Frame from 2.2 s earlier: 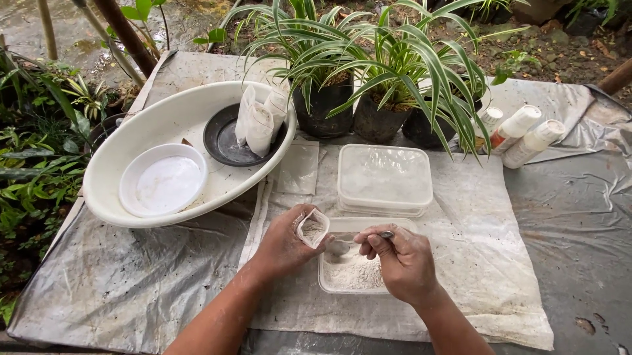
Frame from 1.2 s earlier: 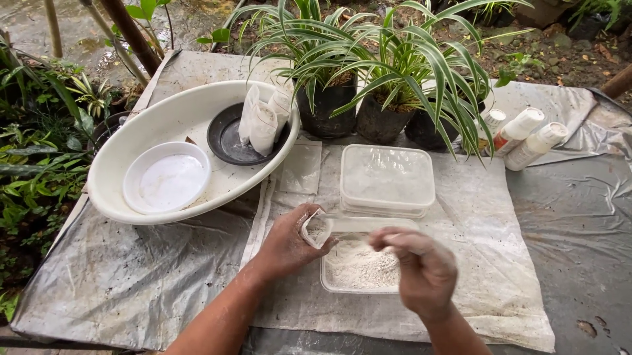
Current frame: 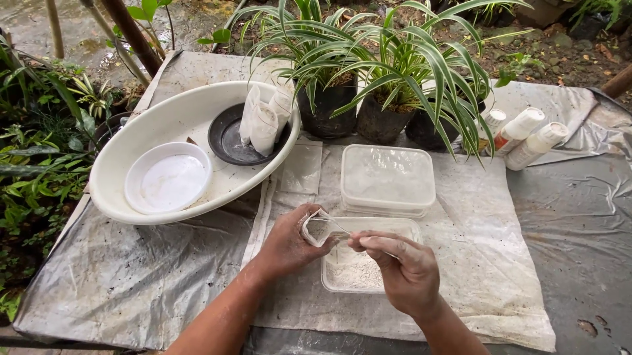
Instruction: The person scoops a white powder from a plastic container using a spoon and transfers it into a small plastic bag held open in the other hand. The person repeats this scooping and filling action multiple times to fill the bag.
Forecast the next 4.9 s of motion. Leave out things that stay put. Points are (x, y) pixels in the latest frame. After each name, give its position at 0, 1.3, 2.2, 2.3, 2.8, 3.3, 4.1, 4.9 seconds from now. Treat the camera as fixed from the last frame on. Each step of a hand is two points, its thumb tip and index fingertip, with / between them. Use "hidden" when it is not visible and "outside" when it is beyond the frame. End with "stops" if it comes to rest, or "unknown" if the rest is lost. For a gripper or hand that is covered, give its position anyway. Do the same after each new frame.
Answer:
metal spoon: (340, 230) (386, 225) (330, 244) (332, 242) (335, 239) (332, 241) (330, 243) (342, 234)
right hand: (368, 251)/(362, 243) (418, 221)/(413, 216) (354, 270)/(344, 267) (362, 271)/(355, 270) (357, 264)/(347, 263) (355, 269)/(344, 265) (344, 261)/(338, 257) (361, 252)/(355, 244)

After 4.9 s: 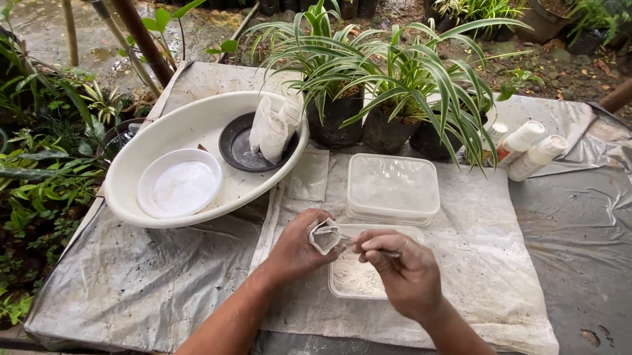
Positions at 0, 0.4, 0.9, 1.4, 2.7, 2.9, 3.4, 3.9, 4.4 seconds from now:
metal spoon: (352, 240) (346, 229) (396, 230) (395, 246) (360, 192) (355, 203) (379, 230) (393, 238) (368, 236)
small plastic bag of powder: (325, 237) (321, 235) (325, 238) (324, 236) (289, 194) (297, 206) (318, 231) (321, 236) (324, 237)
left hand: (343, 249)/(334, 229) (339, 255)/(333, 229) (338, 260)/(334, 226) (340, 256)/(336, 226) (308, 205)/(304, 192) (317, 214)/(311, 197) (337, 235)/(331, 222) (336, 251)/(333, 229) (340, 252)/(334, 225)
right hand: (370, 257)/(364, 249) (367, 219)/(355, 211) (445, 229)/(435, 215) (413, 244)/(405, 240) (369, 185)/(364, 190) (355, 196)/(357, 196) (392, 221)/(385, 228) (416, 221)/(408, 227) (394, 242)/(384, 242)

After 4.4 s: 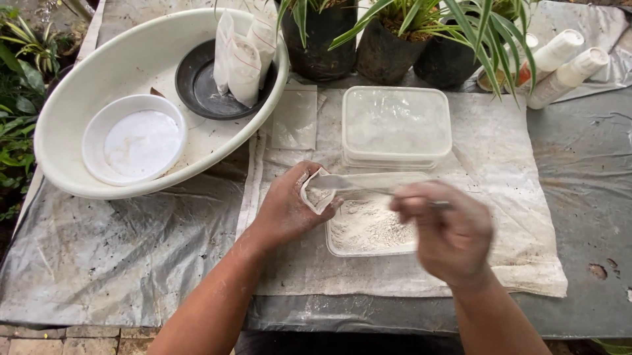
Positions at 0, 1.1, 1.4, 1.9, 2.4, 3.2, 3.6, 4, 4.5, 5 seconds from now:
metal spoon: (373, 190) (411, 194) (341, 203) (379, 228) (407, 217) (388, 211) (377, 227) (401, 216) (373, 199) (418, 211)
right hand: (407, 195)/(393, 197) (465, 181)/(455, 188) (362, 230)/(359, 215) (406, 236)/(397, 231) (450, 213)/(443, 212) (425, 250)/(427, 235) (403, 233)/(396, 228) (444, 213)/(435, 212) (404, 216)/(401, 202) (446, 229)/(441, 217)

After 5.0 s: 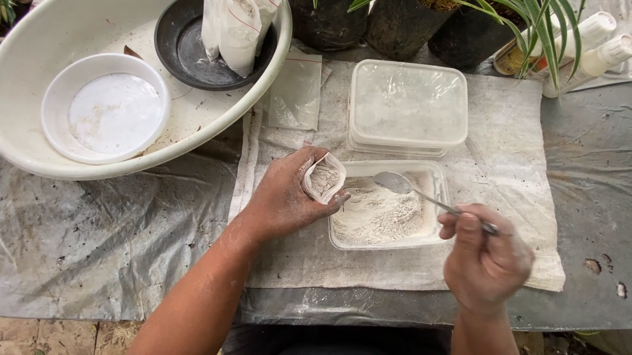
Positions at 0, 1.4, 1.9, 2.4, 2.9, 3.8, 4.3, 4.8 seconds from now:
metal spoon: (434, 202) (436, 214) (442, 225) (451, 248) (414, 232) (415, 210) (414, 214) (414, 214)
small plastic bag of powder: (324, 178) (325, 180) (327, 181) (329, 185) (330, 185) (319, 175) (304, 177) (298, 182)
left hand: (344, 196)/(331, 167) (342, 198)/(335, 165) (336, 195)/(336, 164) (341, 197)/(335, 163) (338, 200)/(335, 164) (345, 200)/(331, 155) (303, 171)/(313, 158) (279, 165)/(282, 168)
right hand: (466, 224)/(460, 211) (439, 236)/(434, 232) (448, 249)/(447, 243) (478, 263)/(471, 263) (441, 241)/(429, 238) (452, 203)/(456, 208) (305, 202)/(313, 181) (306, 207)/(311, 192)

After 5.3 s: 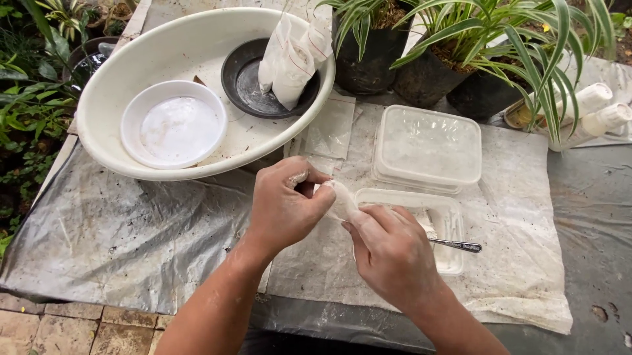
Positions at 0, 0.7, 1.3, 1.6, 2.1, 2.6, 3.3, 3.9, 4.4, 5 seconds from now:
metal spoon: (433, 241) (433, 241) (433, 241) (433, 241) (416, 237) (414, 223) (423, 212) (461, 209) (386, 216) (386, 221)
small plastic bag of powder: (338, 200) (340, 205) (346, 188) (348, 188) (351, 198) (354, 202) stops
left hand: (324, 187)/(323, 191) (326, 189)/(325, 193) (355, 212)/(349, 173) (367, 207)/(357, 174) (374, 211)/(363, 189) (375, 217)/(365, 198) (376, 218)/(365, 197) (368, 239)/(362, 194) (370, 236)/(368, 193) (371, 236)/(363, 198)
right hand: (348, 224)/(348, 210) (348, 223)/(349, 220) (343, 210)/(353, 218) (430, 229)/(450, 205) (450, 238)/(457, 234) (413, 215)/(406, 212) (438, 211)/(440, 202) (497, 200)/(497, 191) (397, 236)/(392, 228) (409, 246)/(402, 246)

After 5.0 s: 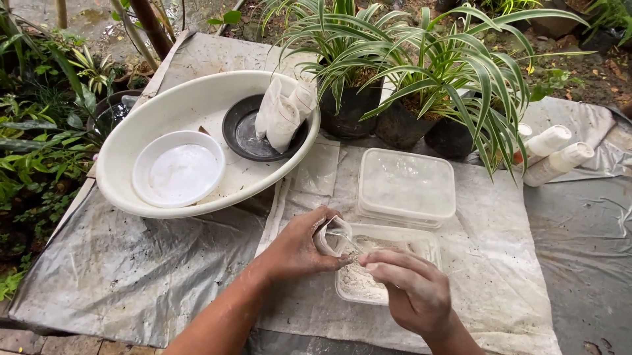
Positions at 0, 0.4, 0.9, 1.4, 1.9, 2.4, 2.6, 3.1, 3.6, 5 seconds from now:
metal spoon: (355, 248) (358, 253) (357, 243) (397, 239) (395, 239) (415, 233) (418, 232) (371, 245) (365, 252) (359, 251)
right hand: (380, 272)/(372, 272) (383, 268)/(377, 272) (383, 263)/(376, 261) (412, 234)/(409, 228) (411, 230)/(405, 226) (442, 219)/(438, 214) (452, 223)/(450, 217) (397, 272)/(394, 272) (394, 273)/(389, 273) (376, 277)/(373, 274)

